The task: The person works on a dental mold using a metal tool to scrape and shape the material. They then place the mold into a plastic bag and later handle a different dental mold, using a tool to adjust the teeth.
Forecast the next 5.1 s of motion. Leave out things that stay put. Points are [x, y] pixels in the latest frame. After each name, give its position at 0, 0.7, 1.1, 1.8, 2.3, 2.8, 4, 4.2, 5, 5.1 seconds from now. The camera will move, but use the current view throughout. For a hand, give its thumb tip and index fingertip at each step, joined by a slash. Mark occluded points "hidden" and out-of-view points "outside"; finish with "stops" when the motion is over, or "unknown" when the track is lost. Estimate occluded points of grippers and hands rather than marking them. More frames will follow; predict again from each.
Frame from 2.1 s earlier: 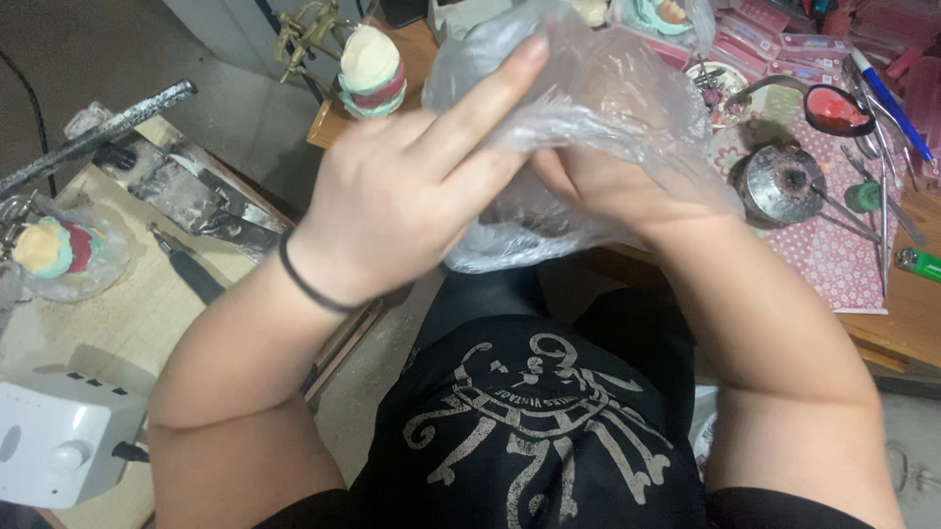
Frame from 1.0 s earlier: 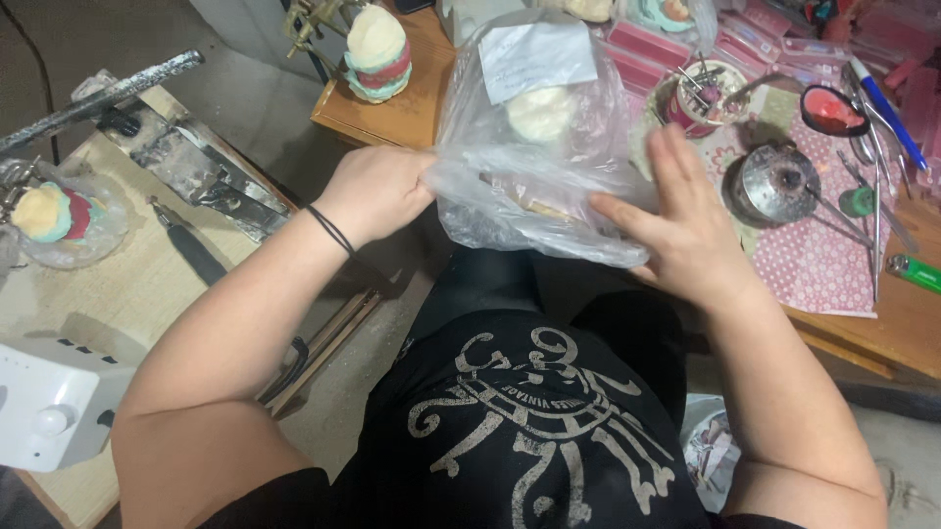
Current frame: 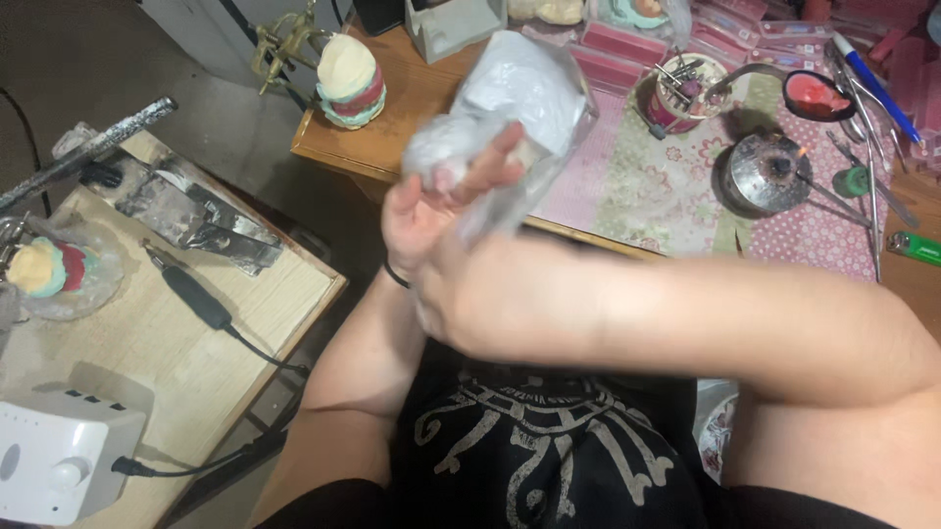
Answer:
clear plastic bag containing a dental mold and note: [515, 125] [481, 144] [498, 149] [493, 150] [488, 136] [519, 147] [234, 326] [163, 333] [221, 344] [218, 343]
left hand: [413, 181]/[503, 134] [452, 134]/[427, 135] [427, 132]/[421, 148] [411, 117]/[400, 130] [504, 226]/[480, 235] [508, 124]/[480, 72] [266, 323]/[221, 305] [203, 316]/[160, 321] [259, 322]/[196, 321] [255, 323]/[199, 321]
right hand: [450, 276]/[452, 271] [422, 90]/[425, 78] [430, 105]/[418, 75] [458, 126]/[396, 102] unknown

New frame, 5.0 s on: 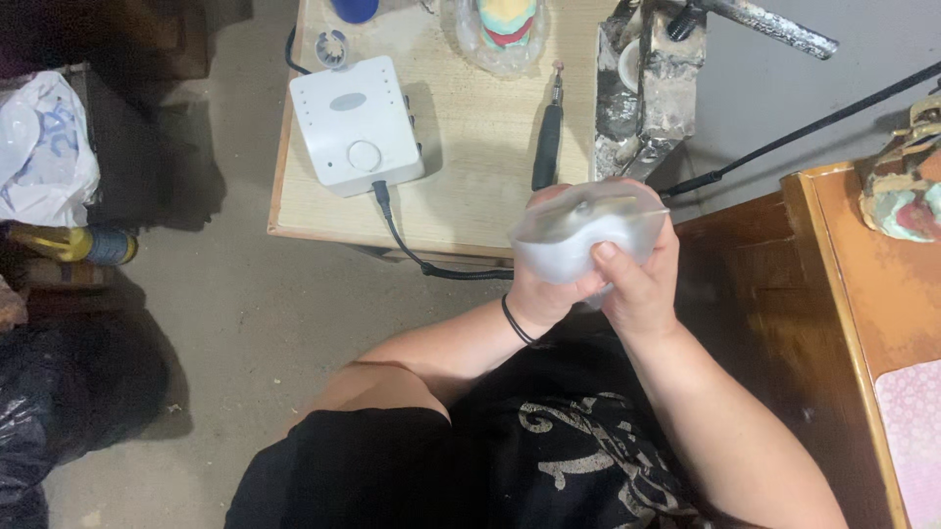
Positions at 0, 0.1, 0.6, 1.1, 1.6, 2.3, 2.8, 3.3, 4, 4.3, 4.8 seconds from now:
clear plastic bag containing a dental mold and note: [585, 232] [580, 227] [489, 100] [468, 100] stops
translucent plastic bag: hidden hidden hidden hidden hidden outside outside outside outside outside [859, 347]
left hand: [597, 239]/[555, 178] [592, 235]/[553, 179] [509, 90]/[482, 67] [603, 117]/[624, 65] outside outside outside outside outside outside [748, 290]/[832, 258]
right hand: [594, 243]/[622, 184] [589, 240]/[617, 172] [580, 278]/[617, 205] [868, 386]/[933, 334] outside outside outside outside outside outside outside

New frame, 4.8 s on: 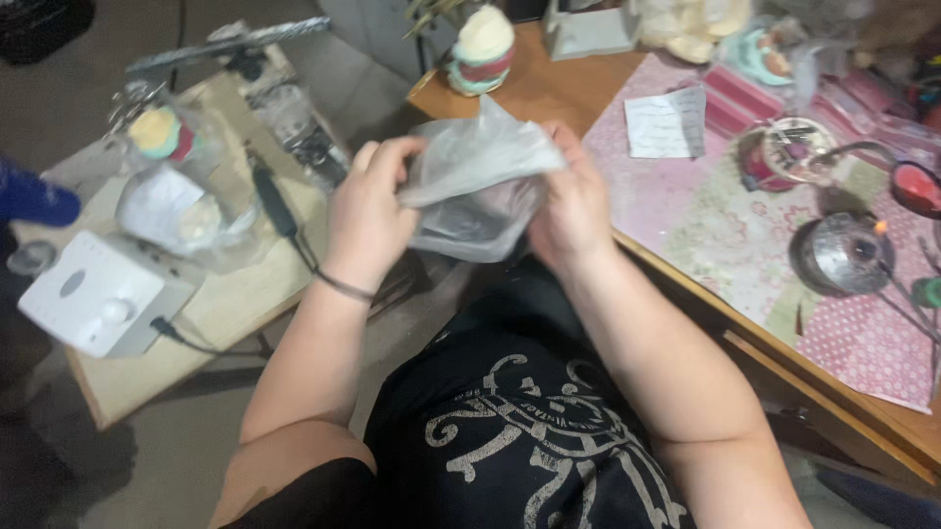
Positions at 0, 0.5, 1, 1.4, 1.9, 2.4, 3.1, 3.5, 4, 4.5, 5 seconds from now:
translucent plastic bag: [478, 184] [453, 249] [467, 247] [596, 73] [597, 73] [632, 103] [580, 75] stops
handwritten paper note: [665, 123] [665, 123] [665, 123] [692, 106] [623, 40] [639, 69] [588, 50] stops
dental mold with pink wax gums on a metal articulator: [481, 53] [481, 53] [481, 53] [481, 53] [481, 53] [481, 53] [481, 53] [486, 55] [728, 208] [638, 123] [684, 218]
left hand: [413, 200]/[419, 144] [434, 273]/[424, 278] [436, 291]/[432, 293] [572, 98]/[556, 134] [612, 127]/[600, 139] [594, 114]/[622, 98] [502, 112]/[457, 14] [512, 96]/[483, 7] [726, 267]/[744, 154] [652, 170]/[641, 69] [682, 269]/[717, 163]
right hand: [528, 148]/[529, 148] [483, 275]/[491, 263] [465, 279]/[481, 247] [635, 157]/[651, 137] [661, 76]/[648, 39] [658, 207]/[719, 164] [555, 231]/[555, 211] [620, 224]/[619, 207] [742, 270]/[788, 236] [682, 261]/[699, 232] [719, 269]/[724, 260]

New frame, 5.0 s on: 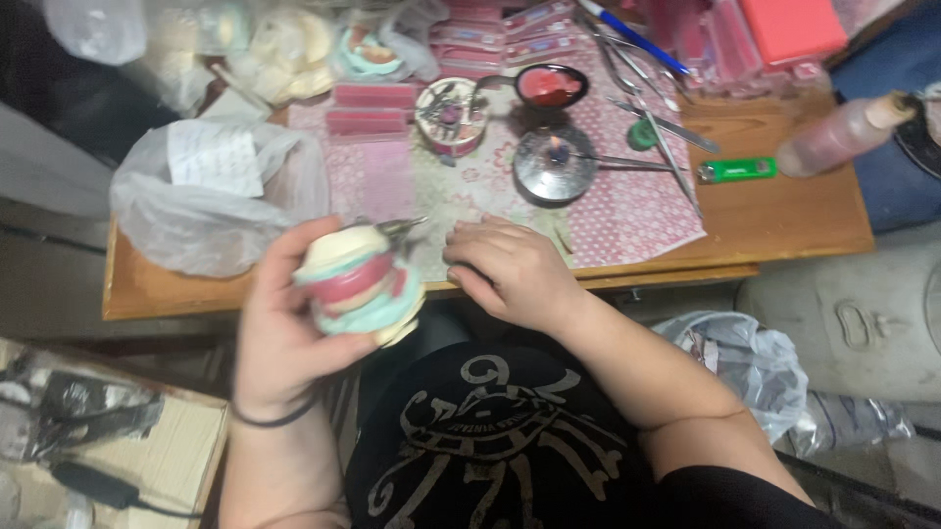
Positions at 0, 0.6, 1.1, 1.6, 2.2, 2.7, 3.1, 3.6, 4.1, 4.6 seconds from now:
dental mold with pink wax gums on a metal articulator: [357, 284] [427, 203] [423, 202] [424, 202] [445, 221] [453, 226] [456, 227] [455, 226] [450, 219] [448, 218]
long metal wax carving tool: [660, 144] [657, 135] [759, 157] [714, 158] [645, 230] [586, 257] [583, 202] [541, 200] [521, 154] [560, 192]
left hand: [377, 340]/[334, 227] [447, 255]/[395, 147] [433, 203]/[401, 142] [438, 189]/[421, 145] [434, 202]/[451, 156] [458, 204]/[466, 161] [430, 213]/[461, 163] [423, 208]/[455, 157] [431, 208]/[446, 153] [416, 188]/[435, 167]
right hand: [451, 271]/[450, 258] [685, 183]/[688, 157] [719, 180]/[743, 138] [671, 170]/[680, 196] [576, 229]/[588, 214] [492, 239]/[524, 238] [494, 218]/[518, 208] [456, 215]/[480, 211] [434, 200]/[462, 190] [489, 191]/[516, 185]

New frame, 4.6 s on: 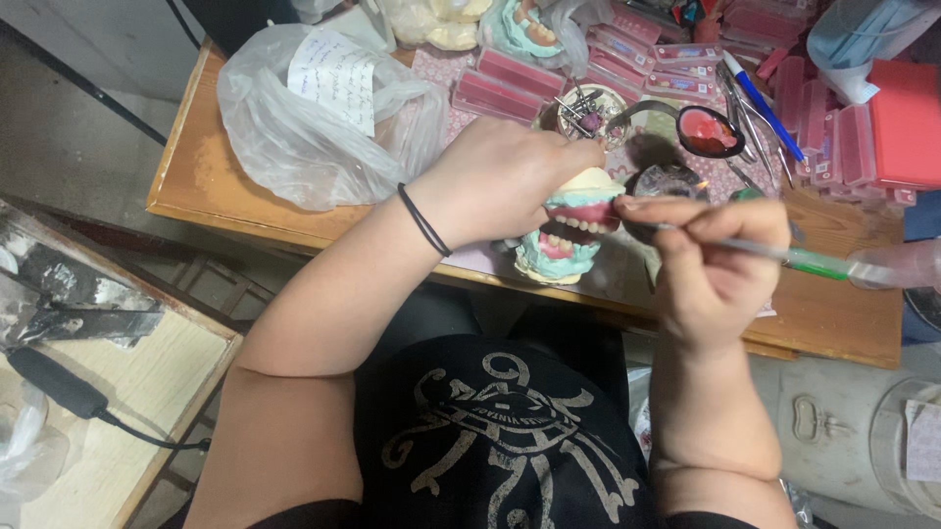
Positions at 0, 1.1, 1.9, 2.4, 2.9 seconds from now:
dental mold with pink wax gums on a metal articulator: [569, 225] [563, 237] [552, 231] [540, 223] [539, 223]
long metal wax carving tool: [757, 250] [717, 299] [718, 280] [708, 262] [683, 256]
left hand: [542, 184]/[576, 171] [549, 217]/[593, 177] [563, 213]/[581, 180] [561, 220]/[566, 177] [568, 227]/[579, 178]
right hand: [672, 223]/[706, 226] [620, 243]/[650, 262] [623, 234]/[655, 252] [606, 228]/[641, 242] [594, 228]/[629, 239]

